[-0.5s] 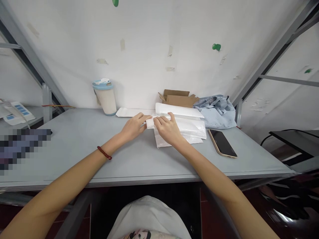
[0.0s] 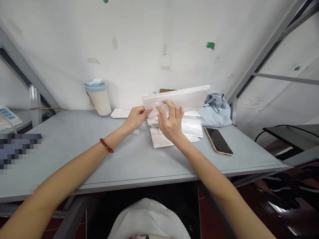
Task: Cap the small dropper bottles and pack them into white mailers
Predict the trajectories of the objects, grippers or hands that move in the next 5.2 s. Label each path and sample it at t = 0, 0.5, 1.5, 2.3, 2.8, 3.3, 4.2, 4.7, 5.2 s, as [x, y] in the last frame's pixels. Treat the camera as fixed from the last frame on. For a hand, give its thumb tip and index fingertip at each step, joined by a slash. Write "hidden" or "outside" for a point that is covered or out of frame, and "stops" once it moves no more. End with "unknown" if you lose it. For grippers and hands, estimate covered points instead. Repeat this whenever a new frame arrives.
white bubble mailer: [176, 99] [177, 104] [179, 106] [179, 107] [179, 114] [173, 117] stops
long white card insert: [127, 113] [127, 113] [132, 112] [118, 105] [125, 111] [134, 118] hidden hidden hidden
small dropper bottle: [136, 132] [136, 132] [136, 132] [136, 132] [136, 132] [136, 132] [136, 132] [135, 129] [131, 113]
left hand: [153, 108]/[147, 117] [158, 106]/[156, 107] [127, 116]/[128, 118] [106, 106]/[105, 107] [142, 122]/[143, 125] [137, 118]/[138, 118] [141, 122]/[135, 126] [133, 133]/[131, 133] [128, 111]/[128, 114]
right hand: [161, 114]/[156, 106] [174, 113]/[170, 111] [174, 116]/[167, 109] [170, 118]/[164, 109] [163, 116]/[153, 108] [161, 121]/[156, 117] [152, 129]/[148, 118] [156, 125]/[153, 116] [156, 125]/[154, 116]

